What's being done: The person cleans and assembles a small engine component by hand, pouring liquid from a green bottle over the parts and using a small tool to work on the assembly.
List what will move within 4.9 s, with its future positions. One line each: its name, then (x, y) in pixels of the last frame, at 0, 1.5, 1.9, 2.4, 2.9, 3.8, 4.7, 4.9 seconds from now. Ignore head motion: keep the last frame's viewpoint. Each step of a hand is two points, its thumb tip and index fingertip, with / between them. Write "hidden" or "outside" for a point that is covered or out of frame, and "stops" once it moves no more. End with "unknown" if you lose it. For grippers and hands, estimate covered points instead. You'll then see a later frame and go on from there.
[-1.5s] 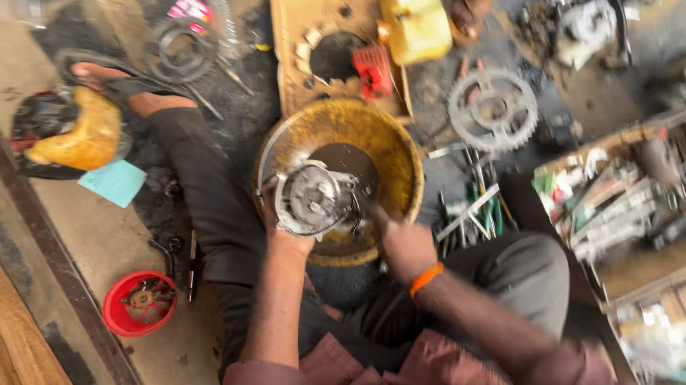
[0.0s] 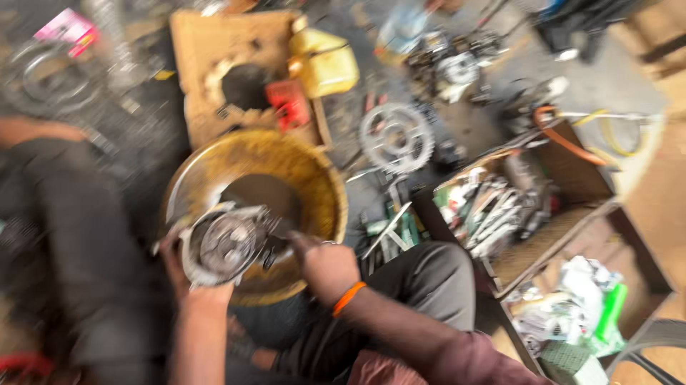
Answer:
metal engine crankcase with flywheel: (223, 246) (222, 251) (244, 257) (251, 263) (188, 264) (197, 262) (262, 258) (273, 257)
dark long-handled cleaning brush: (285, 234) (298, 224) (310, 219) (288, 242) (297, 210) (263, 219) (306, 236) (288, 257)
left hand: (169, 233)/(196, 215) (172, 235)/(195, 225) (199, 233)/(232, 225) (211, 235)/(248, 230) (137, 244)/(168, 230) (144, 244)/(179, 233) (229, 220)/(261, 236) (248, 219)/(265, 238)
right hand: (302, 252)/(295, 234) (307, 227)/(315, 226) (333, 230)/(328, 225) (299, 251)/(299, 235) (313, 229)/(313, 217) (265, 223)/(271, 208) (281, 248)/(268, 235) (264, 271)/(242, 257)

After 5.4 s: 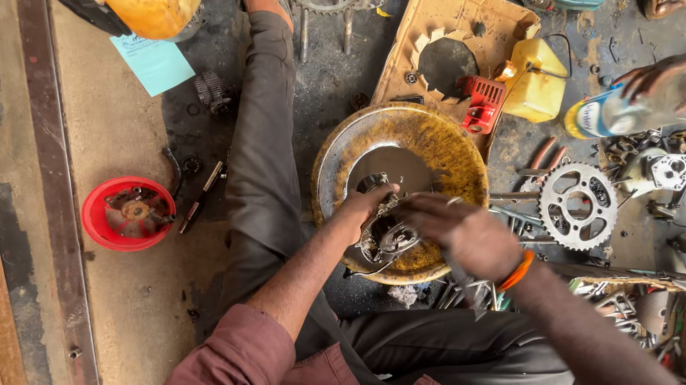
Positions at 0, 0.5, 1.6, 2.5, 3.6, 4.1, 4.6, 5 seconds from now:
metal engine crankcase with flywheel: (387, 232) (395, 217) (411, 223) (408, 215) (416, 211) (417, 227) (417, 213) (408, 215)
dark long-handled cleaning brush: (456, 267) (456, 249) (475, 295) (480, 239) (474, 236) (479, 252) (497, 233) (506, 257)
left hand: (399, 187)/(384, 201) (397, 182)/(366, 177) (400, 192)/(396, 191) (394, 183)/(396, 190) (401, 176)/(410, 181) (402, 183)/(389, 198) (387, 180)/(412, 184) (396, 182)/(424, 191)
right hand: (420, 242)/(399, 218) (445, 237)/(438, 211) (456, 295)/(454, 251) (453, 222)/(450, 208) (458, 221)/(463, 207) (465, 226)/(464, 205) (471, 225)/(476, 212) (475, 236)/(472, 221)

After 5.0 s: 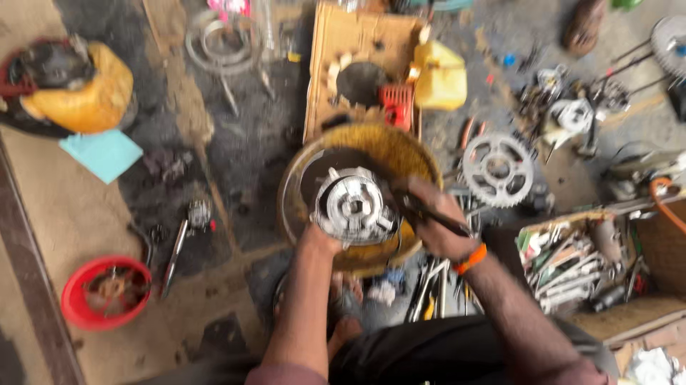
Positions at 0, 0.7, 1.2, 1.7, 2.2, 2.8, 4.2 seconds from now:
metal engine crankcase with flywheel: (352, 205) (355, 205) (365, 191) (355, 199) (349, 199) (357, 230) (333, 181)
dark long-handled cleaning brush: (432, 214) (428, 226) (426, 200) (396, 228) (418, 206) (415, 222) (447, 206)
left hand: (332, 178)/(360, 180) (327, 176)/(353, 175) (325, 175)/(351, 172) (309, 177)/(337, 169) (312, 183)/(324, 197) (332, 200)/(357, 203) (290, 170)/(312, 167)
right hand: (403, 204)/(396, 191) (411, 209)/(404, 195) (398, 203)/(392, 190) (384, 220)/(375, 205) (393, 207)/(391, 197) (410, 224)/(413, 216) (397, 197)/(397, 182)

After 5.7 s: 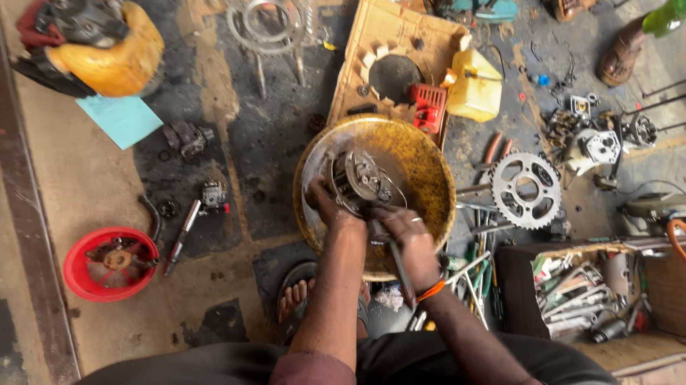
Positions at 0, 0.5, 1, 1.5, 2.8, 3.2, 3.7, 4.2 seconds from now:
metal engine crankcase with flywheel: (359, 180) (355, 183) (351, 187) (365, 186) (367, 177) (358, 164) hidden hidden
dark long-handled cleaning brush: (398, 262) (403, 253) (446, 233) (409, 229) (434, 203) (414, 187) hidden hidden
right hand: (395, 232)/(383, 211) (394, 233)/(388, 208) (406, 216)/(402, 200) (400, 213)/(402, 194) (404, 203)/(402, 194) (396, 193)/(397, 183) unknown

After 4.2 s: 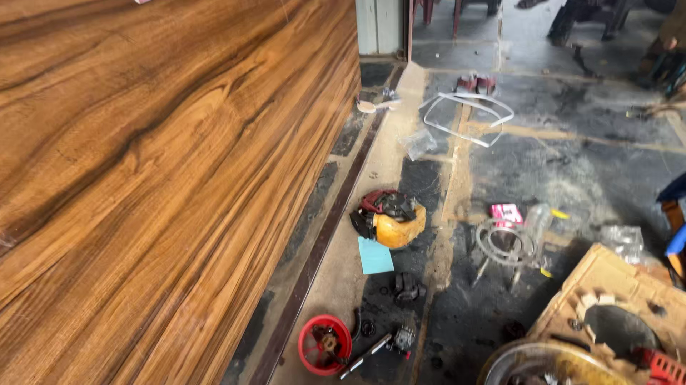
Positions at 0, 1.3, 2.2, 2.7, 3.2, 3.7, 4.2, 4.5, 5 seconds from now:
metal engine crankcase with flywheel: hidden (504, 330) (516, 337) (515, 344) (523, 338) (517, 339) (518, 336) hidden hidden
left hand: (389, 186)/(411, 182) (469, 292)/(495, 301) (484, 294)/(512, 308) (482, 295)/(507, 307) (490, 297)/(517, 313) (487, 293)/(513, 304) (484, 288)/(504, 295) unknown

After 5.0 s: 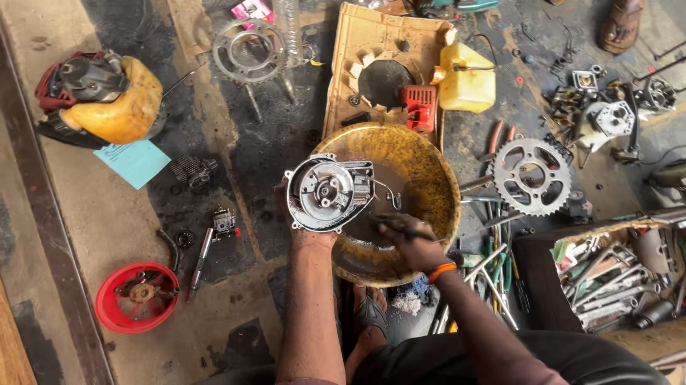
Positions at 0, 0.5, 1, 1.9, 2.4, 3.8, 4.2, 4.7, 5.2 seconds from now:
dark long-handled cleaning brush: (404, 228) (394, 250) (395, 252) (405, 224) (409, 220) (404, 214) (419, 209) (413, 204) (402, 228)
right hand: (385, 230)/(383, 216) (399, 243)/(388, 221) (371, 194)/(375, 183) (430, 241)/(423, 233) (431, 236)/(424, 219) (414, 227)/(410, 226) (431, 226)/(432, 209) (436, 230)/(430, 206) (411, 224)/(410, 232)

